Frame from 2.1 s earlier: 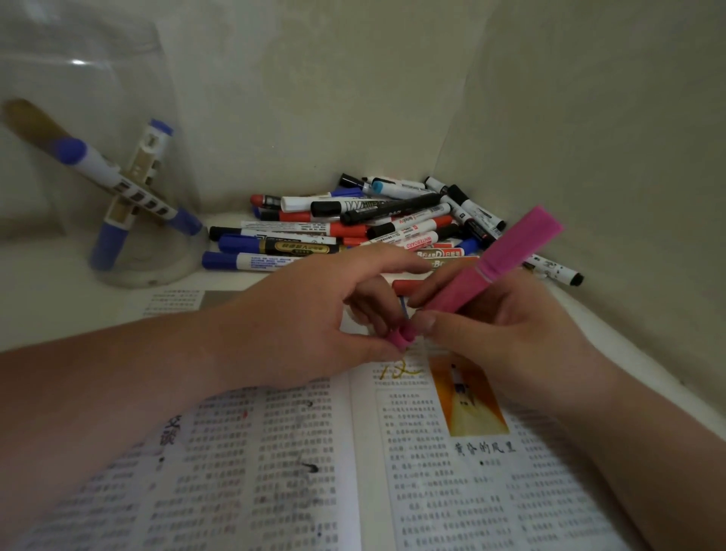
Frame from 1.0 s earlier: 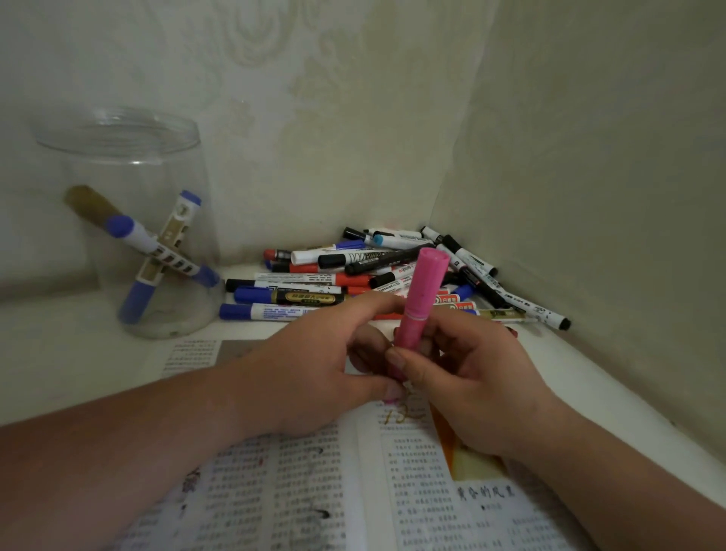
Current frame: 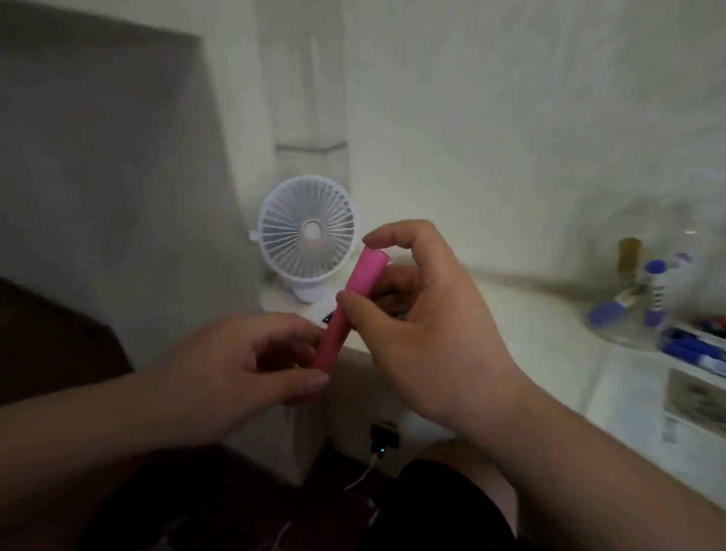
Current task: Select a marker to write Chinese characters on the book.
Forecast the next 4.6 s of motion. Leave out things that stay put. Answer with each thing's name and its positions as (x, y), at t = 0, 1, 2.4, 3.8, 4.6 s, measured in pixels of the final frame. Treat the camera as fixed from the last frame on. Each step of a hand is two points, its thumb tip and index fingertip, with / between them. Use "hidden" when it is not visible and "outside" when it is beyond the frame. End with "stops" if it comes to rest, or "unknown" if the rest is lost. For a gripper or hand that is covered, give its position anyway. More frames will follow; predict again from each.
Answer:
pink marker: (344, 320) (66, 545) hidden hidden hidden
left hand: (337, 383)/(339, 362) (21, 490)/(6, 505) outside outside outside
right hand: (341, 297)/(360, 255) (109, 451)/(116, 424) outside outside outside

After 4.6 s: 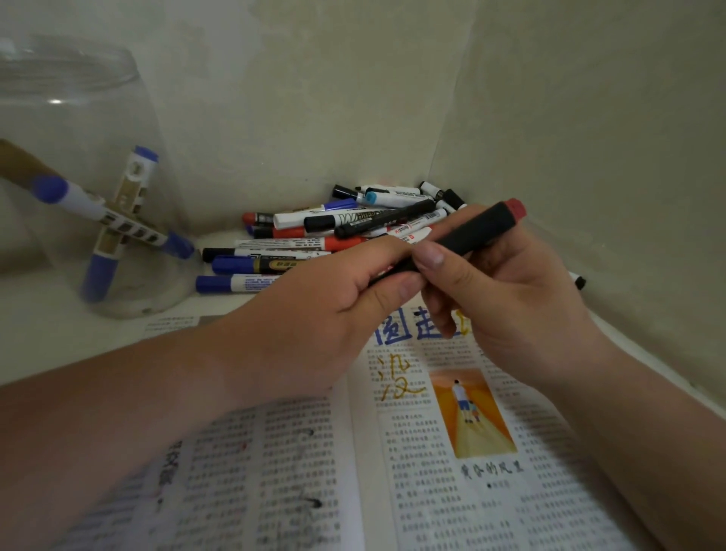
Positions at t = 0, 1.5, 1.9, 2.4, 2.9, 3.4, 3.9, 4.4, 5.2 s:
black marker with red end: (445, 247) (483, 332) (485, 331) (488, 329) (486, 341) (493, 347) (489, 328) (528, 280) (466, 291)
red cap of the black marker: hidden (390, 315) (393, 315) (394, 313) (393, 313) (394, 314) (390, 315) (404, 329) (415, 357)
left hand: (423, 273)/(447, 270) (403, 330)/(415, 307) (403, 334)/(413, 311) (404, 333)/(413, 310) (402, 331)/(412, 309) (404, 335)/(414, 311) (406, 338)/(419, 312) (411, 361)/(435, 276) (418, 375)/(449, 259)
right hand: (428, 245)/(418, 253) (406, 391)/(419, 385) (410, 396)/(423, 389) (411, 394)/(425, 390) (407, 415)/(418, 400) (428, 424)/(443, 420) (419, 395)/(434, 396) (449, 340)/(466, 329) (411, 313)/(415, 320)

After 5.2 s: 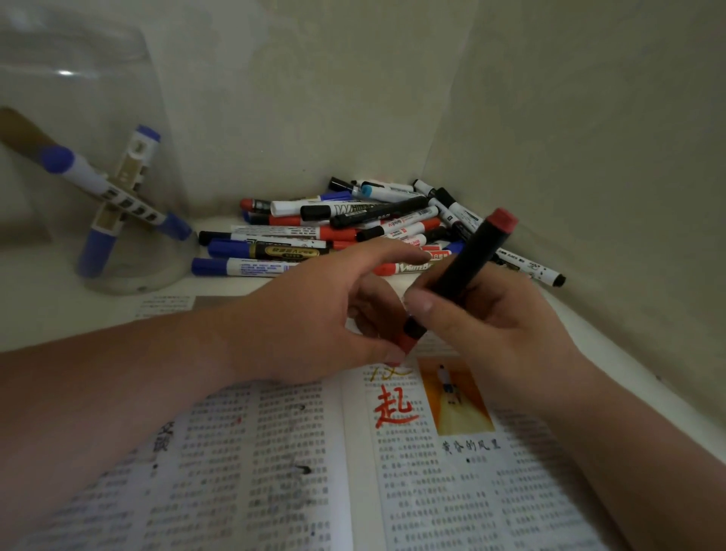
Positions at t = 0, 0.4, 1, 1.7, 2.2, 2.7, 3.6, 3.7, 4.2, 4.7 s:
black marker with red end: (454, 284) (444, 288) (417, 289) outside (114, 153) stops
red cap of the black marker: (403, 347) (393, 353) (381, 351) outside (76, 233) stops
white marker with red print and red end: (412, 242) (412, 242) (412, 242) (412, 242) (412, 242) (375, 257) (394, 235) (394, 236) (396, 230) (401, 224)
left hand: (406, 357)/(439, 248) (409, 352)/(434, 255) (409, 336)/(434, 268) (296, 229)/(267, 263) (330, 260)/(296, 282) (337, 270)/(344, 267) (336, 247)/(362, 227) (351, 245)/(371, 232) (369, 245)/(383, 245) (374, 240)/(379, 258)
right hand: (402, 296)/(406, 303) (402, 292)/(404, 301) (439, 253)/(457, 220) outside (269, 48)/(258, 20) (373, 262)/(369, 241) (395, 221)/(401, 226) (394, 223)/(393, 224) (403, 205)/(396, 218) (400, 199)/(405, 215)

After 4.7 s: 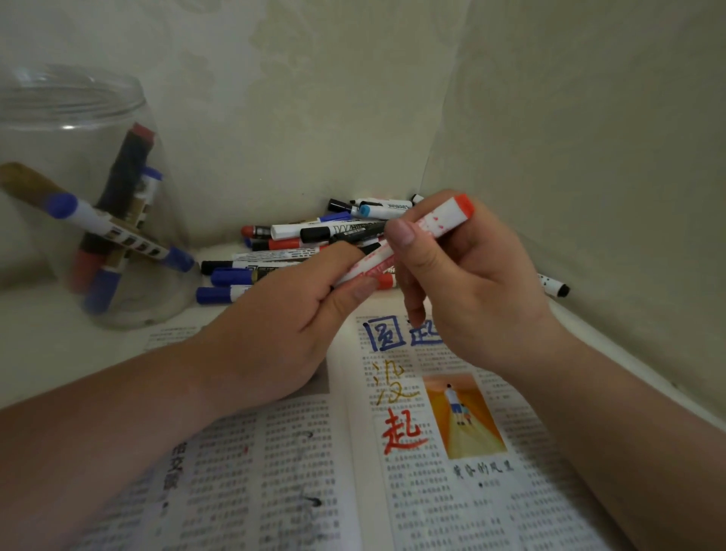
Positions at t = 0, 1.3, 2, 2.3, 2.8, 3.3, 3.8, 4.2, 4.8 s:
white marker with red print and red end: (399, 244) (514, 299) (556, 329) (563, 331) (560, 332) (567, 336) (572, 331) (528, 259) (439, 275)
black marker cap: hidden (373, 329) (389, 356) (385, 351) (382, 356) (381, 358) (383, 354) stops
left hand: (372, 266)/(378, 281) (397, 341)/(404, 322) (398, 357)/(408, 336) (390, 354)/(401, 333) (389, 339)/(396, 331) (387, 338)/(398, 338) (404, 354)/(406, 335) (396, 364)/(403, 318) (400, 362)/(396, 346)
right hand: (395, 224)/(401, 239) (472, 363)/(462, 343) (511, 379)/(504, 372) (512, 383)/(521, 381) (510, 387)/(522, 385) (520, 392)/(531, 389) (528, 393)/(542, 389) (461, 304)/(457, 305) (374, 309)/(399, 311)

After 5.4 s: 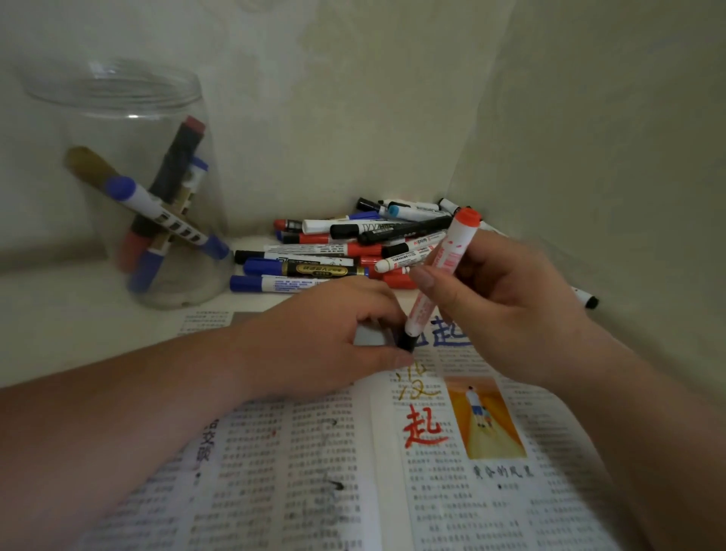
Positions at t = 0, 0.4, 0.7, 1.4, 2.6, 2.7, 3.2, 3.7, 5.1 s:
white marker with red print and red end: (437, 279) (427, 281) (426, 281) (423, 213) hidden hidden hidden hidden hidden
black marker cap: (405, 343) (404, 349) (403, 352) (378, 296) hidden hidden hidden hidden hidden
left hand: (415, 352)/(417, 337) (414, 349)/(421, 332) (418, 344)/(422, 331) (403, 289)/(396, 285) unknown
right hand: (420, 266)/(418, 276) (402, 272)/(409, 286) (402, 272)/(412, 288) (421, 202)/(477, 127) unknown

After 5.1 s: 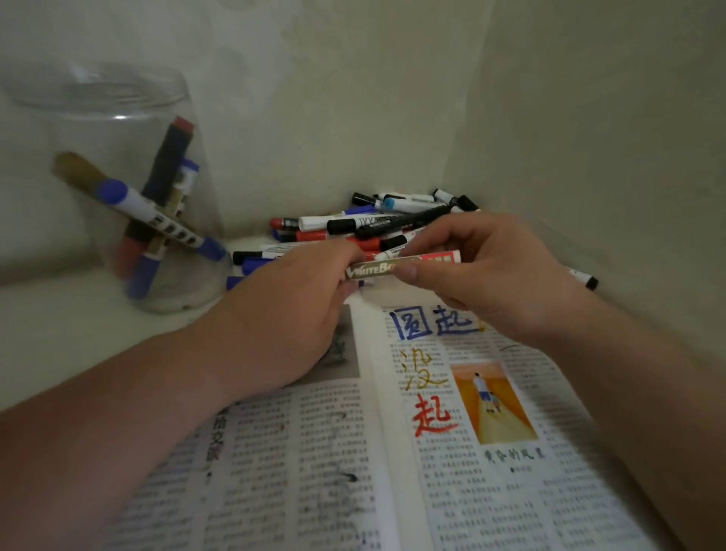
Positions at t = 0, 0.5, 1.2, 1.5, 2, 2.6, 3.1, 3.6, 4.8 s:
red and gold WhiteBoard marker: (391, 267) (395, 254) (479, 234) (554, 269) (589, 314) (594, 325) (601, 316) (606, 322) (422, 276)
red WhiteBoard marker cap: hidden (338, 283) (361, 276) (392, 311) (405, 331) (400, 336) (402, 336) (403, 337) (397, 338)
left hand: (354, 280)/(365, 275) (388, 273)/(412, 254) (354, 287)/(395, 260) (411, 325)/(439, 294) (423, 358)/(419, 328) (413, 352)/(418, 321) (416, 357)/(420, 320) (411, 360)/(428, 322) (413, 354)/(416, 322)
right hand: (390, 269)/(404, 261) (404, 241)/(392, 245) (426, 235)/(460, 244) (506, 294)/(500, 300) (532, 350)/(559, 343) (548, 363)/(560, 366) (549, 353)/(569, 353) (563, 370)/(572, 369) (415, 265)/(406, 236)

